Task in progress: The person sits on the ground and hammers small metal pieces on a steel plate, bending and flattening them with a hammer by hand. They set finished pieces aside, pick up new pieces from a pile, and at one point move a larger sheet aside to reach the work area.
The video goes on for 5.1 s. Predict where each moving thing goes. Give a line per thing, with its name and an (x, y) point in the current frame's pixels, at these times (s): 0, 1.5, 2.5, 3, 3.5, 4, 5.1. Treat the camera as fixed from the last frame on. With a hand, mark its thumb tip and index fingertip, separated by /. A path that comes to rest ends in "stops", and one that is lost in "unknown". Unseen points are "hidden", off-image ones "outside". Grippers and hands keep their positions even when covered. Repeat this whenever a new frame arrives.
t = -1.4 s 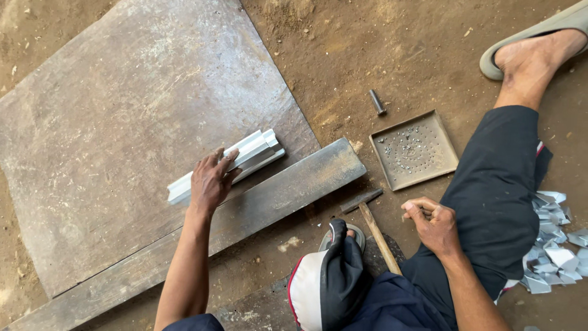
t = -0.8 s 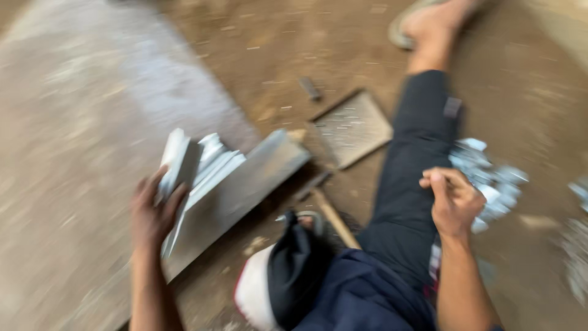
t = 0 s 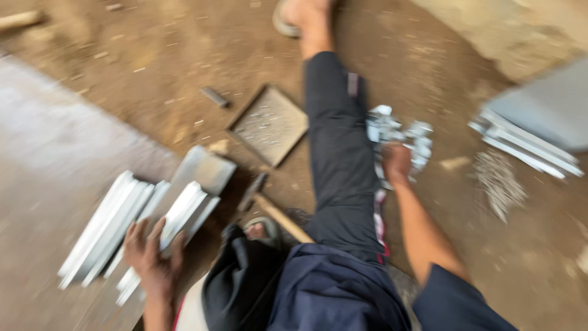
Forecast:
folded sheet-metal channel: (168, 239) (130, 254) (130, 254) (130, 254) (150, 230) (172, 184) (185, 190)
wooden-handled hammer: (274, 213) (274, 213) (274, 213) (274, 213) (274, 213) (274, 213) (284, 200)
small bent metal piece: hidden (230, 204) (244, 177) (242, 178) (252, 149) (222, 142) hidden
left hand: (184, 232)/(165, 217) (232, 202)/(228, 173) (246, 174)/(250, 176) (248, 175)/(247, 179) (196, 208)/(176, 192) (213, 170)/(196, 158) (234, 151)/(225, 124)
right hand: (386, 143)/(384, 144) (236, 212)/(228, 196) (254, 183)/(245, 166) (248, 185)/(238, 169) (251, 159)/(243, 140) (220, 154)/(203, 138) (275, 211)/(284, 206)

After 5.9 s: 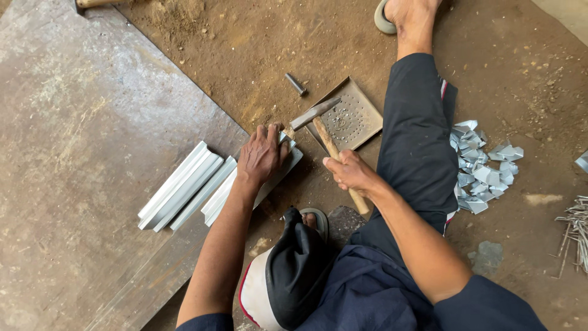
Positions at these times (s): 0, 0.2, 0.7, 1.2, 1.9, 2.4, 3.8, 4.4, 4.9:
folded sheet-metal channel: (251, 179) (251, 181) (251, 181) (244, 169) (232, 152) (229, 144) (224, 158) stops
wooden-handled hammer: (334, 154) (342, 165) (328, 199) (328, 199) (328, 199) (328, 199) (308, 155) (298, 151) (300, 144)
left hand: (291, 137)/(281, 116) (293, 139)/(286, 118) (293, 142)/(291, 126) (288, 132)/(287, 119) (266, 96)/(279, 111) (255, 91)/(272, 107) (260, 98)/(277, 112) stops
right hand: (322, 162)/(334, 171) (333, 179)/(343, 186) (323, 178)/(333, 182) (323, 120)/(323, 124) (274, 129)/(271, 125) (259, 117)/(262, 108) (305, 164)/(310, 176) (293, 159)/(299, 162) (299, 158)/(303, 177)

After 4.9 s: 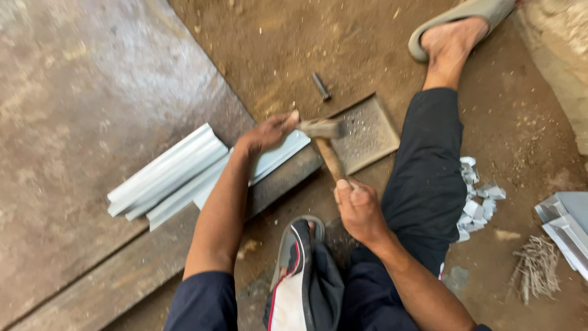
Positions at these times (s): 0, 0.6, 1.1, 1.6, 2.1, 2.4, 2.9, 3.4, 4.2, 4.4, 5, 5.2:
folded sheet-metal channel: (258, 163) (255, 164) (256, 166) (288, 208) (309, 201) (311, 193) (306, 187) (299, 191) (291, 188) (293, 188) (290, 190) (284, 193)
wooden-handled hammer: (332, 161) (344, 148) (364, 144) (341, 227) (345, 219) (345, 219) (345, 219) (345, 219) (345, 219) (345, 219) (345, 219) (359, 220)
left hand: (308, 110)/(312, 118) (308, 105)/(312, 116) (308, 113)/(312, 114) (323, 187)/(334, 162) (334, 181)/(354, 158) (339, 171)/(355, 150) (334, 168)/(349, 147) (331, 179)/(348, 157) (323, 172)/(338, 151) (332, 175)/(338, 149) (340, 177)/(341, 142) (335, 176)/(338, 141)
right hand: (341, 179)/(338, 199) (347, 169)/(348, 187) (350, 159)/(344, 177) (332, 231)/(344, 235) (354, 168)/(345, 148) (371, 151)/(365, 143) (368, 136)/(367, 140) (357, 145)/(353, 140) (334, 146)/(329, 137) (332, 148)/(329, 136) (333, 211)/(352, 191) (364, 227)/(366, 235)

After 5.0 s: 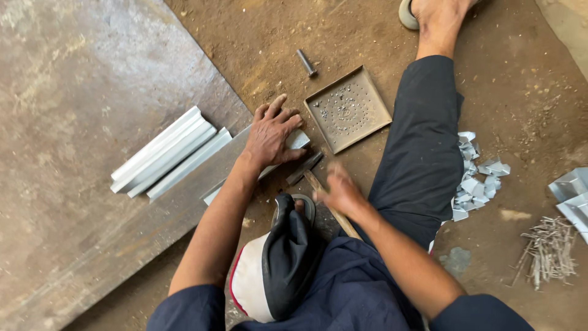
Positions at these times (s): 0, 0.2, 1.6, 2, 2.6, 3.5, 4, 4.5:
folded sheet-metal channel: (258, 167) (253, 171) (247, 170) (245, 171) (248, 174) (212, 179) (220, 186) (225, 185)
wooden-handled hammer: (324, 196) (336, 198) (353, 175) (353, 160) (330, 205) (350, 222) stops
left hand: (308, 154)/(307, 120) (303, 153)/(304, 118) (299, 157)/(297, 112) (299, 156)/(297, 112) (282, 162)/(276, 125) (243, 222)/(246, 218) (243, 178)/(233, 167) (248, 182)/(237, 167)
right hand: (302, 188)/(322, 169) (331, 203)/(335, 211) (341, 201)/(335, 209) (349, 194)/(342, 208) (317, 215)/(332, 227) (257, 168)/(254, 162) (470, 183)/(470, 181) (464, 207)/(466, 204)

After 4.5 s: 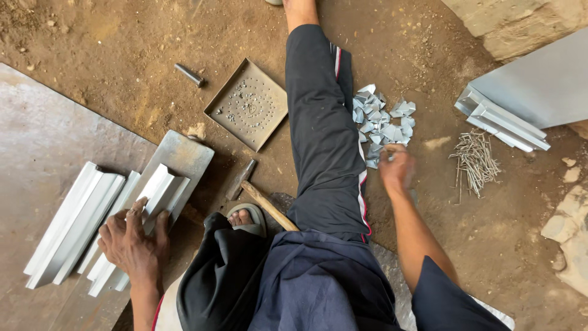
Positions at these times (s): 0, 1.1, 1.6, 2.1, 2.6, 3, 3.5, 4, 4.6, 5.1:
folded sheet-metal channel: (140, 228) (127, 229) (127, 229) (127, 229) (127, 226) (129, 223) (124, 217) (151, 186) (150, 187) (141, 187)
small bent metal piece: hidden (219, 185) (218, 193) (208, 181) (188, 160) (206, 151) (221, 143) (182, 125) hidden hidden
left hand: (166, 214)/(146, 205) (207, 193)/(209, 168) (209, 193)/(200, 159) (212, 178)/(217, 178) (138, 144)/(116, 138) (140, 133)/(139, 150) (128, 142)/(106, 132) (181, 160)/(153, 142) (176, 162)/(155, 150) (190, 146)/(178, 115)
right hand: (383, 151)/(385, 147) (218, 200)/(210, 180) (215, 203)/(207, 189) (217, 183)/(209, 172) (188, 174)/(182, 157) (195, 160)/(191, 141) (212, 154)/(206, 135) (178, 138)/(159, 119) (180, 145)/(167, 127) (205, 169)/(216, 158)

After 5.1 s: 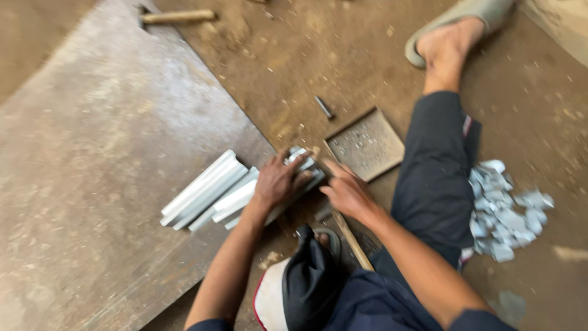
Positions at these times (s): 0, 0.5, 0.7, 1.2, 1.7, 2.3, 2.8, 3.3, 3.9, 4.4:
folded sheet-metal channel: (266, 188) (268, 181) (272, 182) (274, 180) (272, 181) (269, 186) (266, 184) (263, 181) (255, 170) (251, 163)
wooden-handled hammer: (347, 234) (367, 213) (374, 182) (361, 163) (363, 174) (359, 185) (342, 229) stops
left hand: (316, 170)/(316, 143) (323, 156)/(315, 129) (322, 153)/(314, 130) (320, 151)/(313, 131) (316, 153)/(312, 133) (314, 159)/(314, 136) (314, 163)/(314, 147) (316, 154)/(311, 143) (292, 121)/(302, 130) (285, 117)/(296, 129)
right hand: (318, 192)/(329, 186) (348, 218)/(355, 208) (358, 179)/(369, 202) (352, 150)/(362, 174) (353, 158)/(362, 180) (350, 170)/(357, 194) (346, 188)/(352, 181) (351, 154)/(348, 155) (300, 156)/(298, 151) (286, 140)/(289, 130)

